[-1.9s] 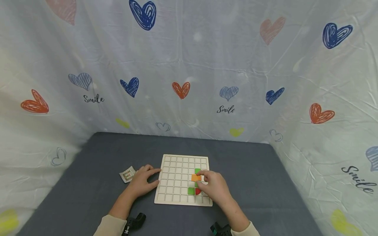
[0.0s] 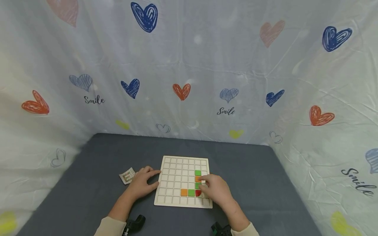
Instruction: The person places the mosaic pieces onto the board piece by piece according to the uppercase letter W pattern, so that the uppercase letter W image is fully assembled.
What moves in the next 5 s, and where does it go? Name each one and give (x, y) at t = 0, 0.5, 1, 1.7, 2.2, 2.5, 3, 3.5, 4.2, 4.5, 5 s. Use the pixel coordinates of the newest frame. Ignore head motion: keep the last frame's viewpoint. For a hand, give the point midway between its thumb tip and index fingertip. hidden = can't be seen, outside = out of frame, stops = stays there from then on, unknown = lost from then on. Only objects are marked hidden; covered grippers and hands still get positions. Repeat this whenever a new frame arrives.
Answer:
green square tile: (220, 185) (220, 185) (220, 185) (221, 181) (219, 175) (212, 175) (196, 178) (187, 184) stops
right hand: (197, 183) (218, 174) (221, 184) (222, 184) (220, 179) (214, 178) (198, 181) (189, 186) (187, 185) (185, 186) (186, 181)

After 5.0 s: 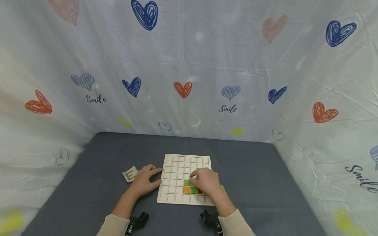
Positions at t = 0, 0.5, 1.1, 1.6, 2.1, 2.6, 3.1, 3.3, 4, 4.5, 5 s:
orange square tile: (215, 184) (215, 184) (215, 184) (215, 183) (215, 176) (209, 168) (198, 167) (193, 169) (188, 178) stops
right hand: (188, 180) (205, 167) (215, 182) (215, 185) (215, 179) (208, 170) (197, 168) (191, 170) (186, 178) (185, 178) (189, 174)

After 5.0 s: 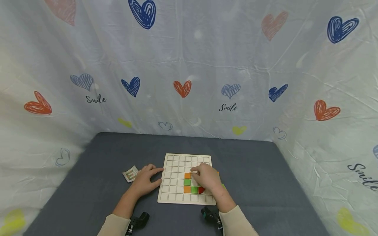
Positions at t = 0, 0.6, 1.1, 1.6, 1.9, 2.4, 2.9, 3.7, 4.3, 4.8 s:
green square tile: (222, 188) (222, 188) (222, 188) (222, 185) (221, 184) (218, 183) (218, 182) (216, 171) (199, 168) (183, 181)
right hand: (190, 173) (210, 165) (221, 181) (223, 189) (221, 186) (219, 185) (219, 185) (217, 173) (200, 171) (184, 183)

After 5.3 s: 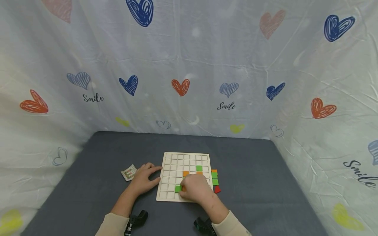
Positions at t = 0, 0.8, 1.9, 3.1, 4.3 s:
red quarter-circle tile: (217, 189) (217, 189) (217, 188) (207, 173) (171, 187)
right hand: (182, 193) (177, 190) (216, 192) (207, 175) (169, 190)

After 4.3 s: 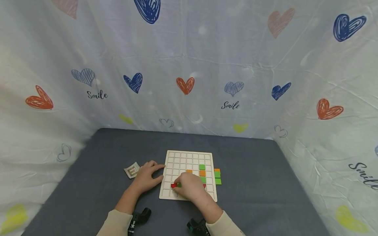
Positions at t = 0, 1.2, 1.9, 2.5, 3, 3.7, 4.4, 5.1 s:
green square tile: (218, 182) (218, 182) (218, 182) (218, 181) (218, 174) (195, 167) (176, 178) (175, 179)
right hand: (172, 188) (181, 176) (216, 177) (219, 183) (220, 176) (195, 170) (177, 179) (175, 178)

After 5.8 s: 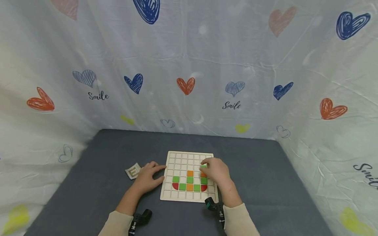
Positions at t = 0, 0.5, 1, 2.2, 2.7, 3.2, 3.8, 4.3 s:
orange square tile: (218, 171) (218, 171) (218, 171) (214, 164) (194, 164) (179, 172) stops
right hand: (199, 166) (218, 170) (219, 171) (213, 165) (194, 165) (179, 173) (176, 176) (181, 170)

